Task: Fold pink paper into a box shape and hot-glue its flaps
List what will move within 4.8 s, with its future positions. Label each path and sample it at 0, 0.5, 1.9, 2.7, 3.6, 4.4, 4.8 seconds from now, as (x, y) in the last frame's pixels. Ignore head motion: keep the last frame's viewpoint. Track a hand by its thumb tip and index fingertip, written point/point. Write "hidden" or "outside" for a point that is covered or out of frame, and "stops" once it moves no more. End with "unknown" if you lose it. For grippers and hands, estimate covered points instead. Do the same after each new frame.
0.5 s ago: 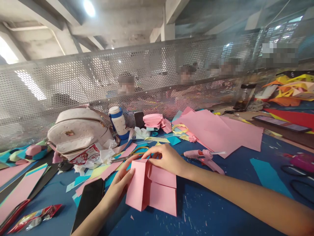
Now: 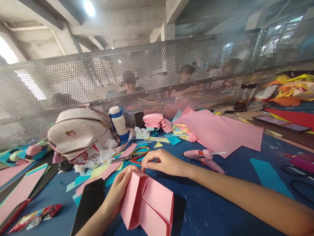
folded pink paper box: (146, 202) (147, 199) (150, 188) (149, 194) (151, 193) stops
left hand: (134, 167)/(139, 173) (135, 168)/(140, 170) (135, 166)/(143, 162) (129, 172)/(134, 166) (152, 216)/(156, 205) (157, 220)/(155, 207) (155, 223)/(158, 203)
right hand: (144, 165)/(142, 171) (149, 175)/(148, 178) (152, 162)/(149, 164) (159, 174)/(160, 176) (162, 211)/(149, 200) (161, 223)/(153, 198) (164, 214)/(159, 201)

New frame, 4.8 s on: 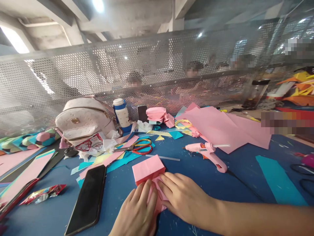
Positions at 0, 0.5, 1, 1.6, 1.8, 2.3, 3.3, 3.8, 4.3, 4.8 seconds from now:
folded pink paper box: (151, 180) (152, 184) (154, 184) (153, 181) (153, 179) (154, 169) (154, 178) (150, 177) (153, 176) (150, 176)
pink hot glue gun: (206, 151) (206, 151) (206, 152) (200, 173) (194, 164) (193, 159) (194, 163) (195, 162) (193, 168) (184, 177)
left hand: (153, 206)/(156, 188) (153, 212)/(159, 192) (156, 215)/(161, 191) (162, 213)/(160, 184) (160, 206)/(156, 179) (151, 181)/(159, 173) (154, 197)/(163, 181) (169, 206)/(167, 186) (161, 186)/(162, 180) (153, 178)/(156, 181)
right hand: (161, 198)/(158, 186) (178, 212)/(167, 195) (219, 168)/(215, 157) (203, 185)/(193, 176) (195, 177)/(185, 170) (197, 168)/(190, 168) (203, 173)/(196, 172) (203, 174)/(195, 173) (205, 183)/(196, 180) (193, 190)/(186, 188)

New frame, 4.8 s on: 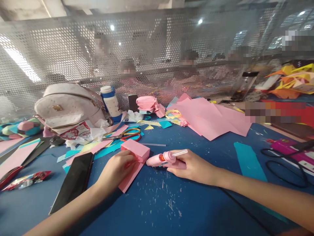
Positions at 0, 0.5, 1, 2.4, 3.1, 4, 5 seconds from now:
folded pink paper box: (133, 159) (130, 159) (127, 157) (128, 156) stops
pink hot glue gun: (166, 160) (156, 159) (154, 155) (155, 153) (160, 150) (166, 148) (163, 155)
left hand: (136, 161)/(140, 164) (131, 160)/(135, 163) (127, 170)/(136, 161) (127, 170)/(135, 160) (128, 170)/(136, 160) (131, 172)/(138, 160) (130, 172)/(138, 161)
right hand: (170, 169)/(164, 168) (161, 166)/(167, 166) (159, 162)/(158, 162) (160, 158)/(169, 160) (164, 157)/(173, 157) (168, 156)/(176, 158) (166, 163)/(168, 164)

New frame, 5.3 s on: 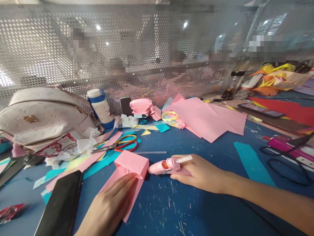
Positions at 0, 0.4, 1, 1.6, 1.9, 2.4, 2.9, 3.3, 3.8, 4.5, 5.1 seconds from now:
folded pink paper box: (128, 174) (128, 175) (131, 178) (137, 178) (134, 182) (133, 183) (132, 183) (132, 185) (131, 186) (129, 187) (128, 186)
pink hot glue gun: (169, 167) (177, 148) (188, 130) (185, 135) stops
left hand: (129, 199)/(138, 180) (130, 197)/(138, 182) (133, 190)/(140, 182) (133, 184)/(144, 175) (123, 183)/(139, 170) (128, 192)/(140, 190) (130, 192)/(145, 188) (128, 192)/(137, 193) (125, 198)/(135, 196) (126, 204)/(136, 199) (127, 202)/(137, 198)
right hand: (174, 175)/(164, 173) (178, 156)/(178, 160) (187, 137)/(188, 140) (195, 166)/(186, 170) (159, 166)/(143, 162) (152, 176)/(144, 172) (151, 178)/(143, 172) (151, 179)/(144, 174) (150, 180)/(141, 178) (149, 179)/(141, 177) (146, 182)/(140, 178)

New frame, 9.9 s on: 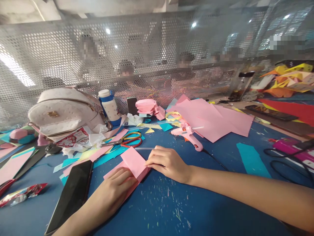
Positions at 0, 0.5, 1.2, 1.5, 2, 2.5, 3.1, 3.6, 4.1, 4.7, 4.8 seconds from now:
folded pink paper box: (132, 169) (131, 169) (135, 178) (135, 177) (135, 180) (135, 180) (134, 179) (134, 179) (134, 180) (136, 188) (138, 192)
left hand: (133, 186)/(138, 186) (138, 179)/(142, 182) (141, 185)/(148, 184) (143, 200)/(149, 176) (143, 214)/(148, 177) (137, 212)/(141, 181) (135, 210)/(139, 182) (140, 208)/(147, 180) (142, 208)/(150, 175) (145, 219)/(153, 177) (146, 222)/(154, 179)
right hand: (148, 165)/(145, 166) (148, 166)/(145, 163) (147, 177)/(146, 160) (148, 176)/(146, 160) (149, 177)/(146, 161) (149, 175)/(147, 164) (150, 172)/(146, 163) (150, 172)/(146, 164) (150, 172)/(146, 164) (150, 184)/(144, 165) (151, 186)/(144, 167)

